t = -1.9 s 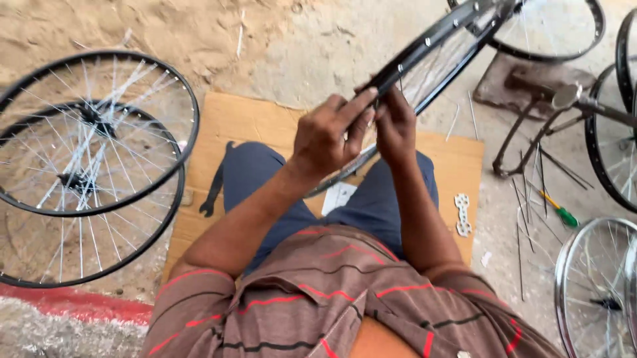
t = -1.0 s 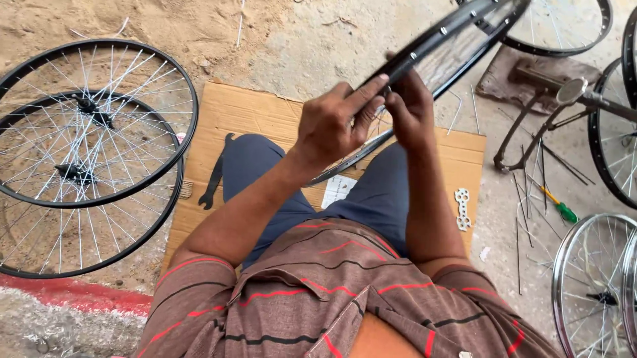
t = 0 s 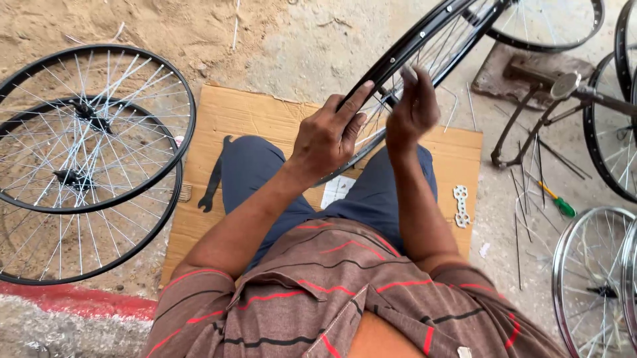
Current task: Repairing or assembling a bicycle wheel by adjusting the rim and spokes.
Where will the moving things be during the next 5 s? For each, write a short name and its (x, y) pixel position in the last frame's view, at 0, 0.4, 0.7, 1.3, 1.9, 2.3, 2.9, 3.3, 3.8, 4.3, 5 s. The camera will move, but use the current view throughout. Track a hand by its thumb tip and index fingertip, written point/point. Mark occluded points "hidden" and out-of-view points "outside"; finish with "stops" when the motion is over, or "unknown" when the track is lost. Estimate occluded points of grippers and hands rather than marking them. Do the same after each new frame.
black-rimmed spoked bicycle wheel: (410, 70) (410, 77) (411, 76) (422, 68) (427, 71) (431, 66) (422, 78) (422, 80) (424, 76) (418, 73) (407, 88)
small metal spoke wrench: (406, 74) (376, 87) (376, 99) (384, 104) (380, 104) (402, 85) (388, 94) (387, 99) (383, 105) (385, 100) (371, 106)
left hand: (366, 118)/(370, 83) (362, 111)/(365, 79) (364, 116)/(368, 85) (369, 123)/(375, 93) (370, 120)/(375, 90) (372, 123)/(379, 88) (363, 121)/(378, 84) (370, 120)/(375, 85) (374, 119)/(380, 85) (370, 119)/(376, 86) (351, 125)/(361, 86)
right hand: (405, 83)/(408, 72) (378, 93)/(371, 81) (379, 100)/(368, 80) (375, 100)/(385, 83) (383, 112)/(374, 96) (386, 88)/(396, 72) (386, 98)/(385, 87) (394, 86)/(377, 73) (373, 102)/(375, 81) (396, 91)/(375, 74) (373, 105)/(370, 85)

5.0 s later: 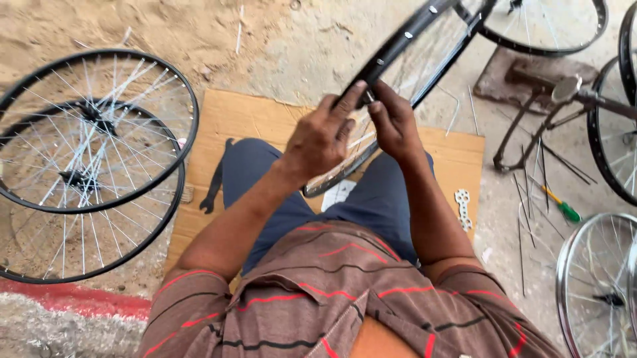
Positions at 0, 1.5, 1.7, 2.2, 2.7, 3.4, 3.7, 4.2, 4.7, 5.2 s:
black-rimmed spoked bicycle wheel: (406, 78) (395, 71) (397, 69) (400, 70) (401, 71) (398, 70) (397, 74) (403, 76) stops
small metal spoke wrench: (369, 96) (369, 94) (373, 88) (374, 92) (385, 83) (372, 79) (376, 80) (381, 80) (381, 84) (377, 97)
left hand: (348, 117)/(358, 76) (358, 102)/(359, 66) (360, 105)/(361, 69) (364, 109)/(367, 74) (365, 114)/(366, 74) (354, 96)/(362, 55) (367, 95)/(368, 60) (367, 100)/(370, 64) (369, 101)/(372, 68) (371, 108)/(374, 74)
right hand: (371, 96)/(367, 75) (353, 89)/(356, 75) (361, 81)/(373, 69) (358, 86)/(363, 76) (370, 72)/(386, 76) (376, 86)/(383, 72) (390, 66)/(376, 66) (359, 84)/(364, 58) (362, 81)/(375, 71) (359, 95)/(362, 76)

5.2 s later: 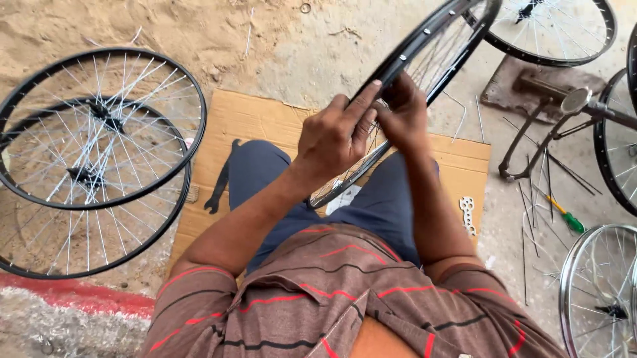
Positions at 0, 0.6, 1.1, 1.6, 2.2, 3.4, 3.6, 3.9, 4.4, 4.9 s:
black-rimmed spoked bicycle wheel: (410, 84) (420, 89) (397, 89) (414, 88) (407, 81) (414, 71) (419, 68) (425, 71) (431, 70) (435, 76)
small metal spoke wrench: (381, 103) (393, 113) (380, 100) (375, 133) (361, 131) (375, 119) (373, 120) (389, 113) (400, 112) hidden
left hand: (376, 113)/(379, 80) (377, 124)/(383, 91) (339, 137)/(342, 102) (365, 148)/(367, 120) (348, 152)/(350, 123) (367, 135)/(371, 104) (369, 134)/(373, 105) (376, 135)/(383, 104) (374, 129)/(384, 93) (362, 129)/(375, 96)
right hand: (364, 101)/(367, 83) (370, 106)/(378, 87) (376, 104)/(376, 94) (376, 131)/(373, 124) (368, 129)/(361, 124) (358, 116)/(360, 109) (368, 126)/(365, 105) (380, 109)/(386, 92) (395, 111)/(409, 85) (385, 100)/(363, 90)

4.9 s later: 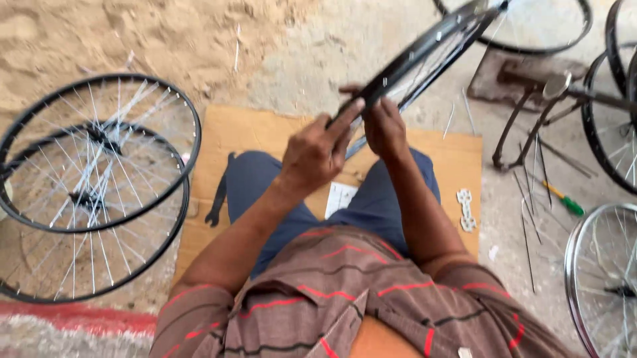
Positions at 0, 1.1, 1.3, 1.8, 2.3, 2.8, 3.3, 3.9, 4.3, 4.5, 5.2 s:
black-rimmed spoked bicycle wheel: (414, 76) (414, 73) (409, 78) (397, 74) (396, 71) (393, 87) (404, 87) (401, 94) (409, 86) (421, 90) (407, 94)
small metal spoke wrench: hidden hidden (362, 113) (368, 94) (356, 100) (346, 106) (351, 113) (351, 116) (356, 111) (370, 112) (358, 106)
left hand: (348, 132)/(357, 100) (352, 129)/(358, 96) (351, 129)/(357, 100) (339, 132)/(342, 101) (338, 126)/(340, 92) (333, 126)/(339, 98) (343, 130)/(350, 101) (340, 133)/(347, 106) (348, 130)/(356, 103) (358, 131)/(367, 101) (342, 126)/(347, 97)
right hand: (369, 101)/(348, 93) (340, 105)/(346, 90) (354, 112)/(345, 93) (354, 90)/(362, 81) (362, 103)/(365, 91) (351, 109)/(342, 108) (347, 120)/(348, 100) (350, 124)/(340, 116) (356, 126)/(347, 114) (361, 117)/(377, 91) (362, 106)/(345, 93)

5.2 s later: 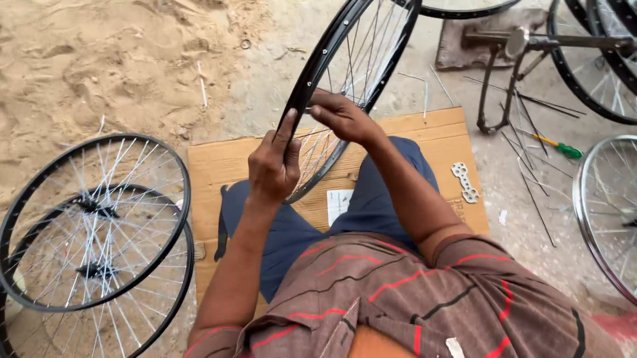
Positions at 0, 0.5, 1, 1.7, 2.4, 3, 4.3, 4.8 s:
black-rimmed spoked bicycle wheel: (348, 87) (342, 83) (353, 71) (360, 73) (348, 64) (343, 72) (307, 111) (321, 107)
small metal spoke wrench: (310, 110) (297, 115) (319, 110) (330, 111) (320, 100) (323, 113) (292, 113) (300, 115)
left hand: (296, 136)/(290, 107) (292, 135)/(283, 108) (304, 135)/(299, 106) (316, 135)/(312, 107) (310, 130)/(302, 100) (301, 145)/(294, 114) (285, 135)/(275, 109) (289, 135)/(281, 109)
right hand: (311, 109)/(294, 100) (293, 115)/(284, 92) (311, 118)/(312, 96) (319, 106)/(311, 97) (321, 98)/(297, 92) (322, 121)/(324, 93) (279, 118)/(280, 100) (281, 118)/(283, 102)

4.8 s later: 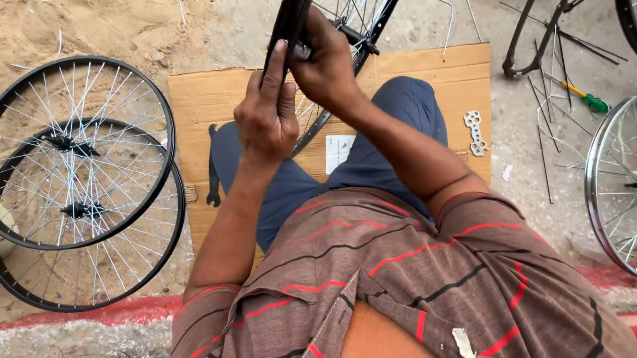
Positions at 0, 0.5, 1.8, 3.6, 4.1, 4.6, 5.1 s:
black-rimmed spoked bicycle wheel: (328, 42) (323, 42) (311, 48) (298, 87) (281, 89) outside outside
small metal spoke wrench: (302, 51) (297, 50) (329, 56) hidden hidden (316, 28) hidden
left hand: (287, 78)/(276, 43) (285, 83)/(272, 48) (311, 93)/(265, 55) (268, 84)/(270, 46) (264, 92)/(256, 63) (300, 78)/(278, 38) (297, 67)/(274, 26)
right hand: (277, 53)/(280, 32) (289, 48)/(295, 22) (328, 68)/(329, 48) unknown

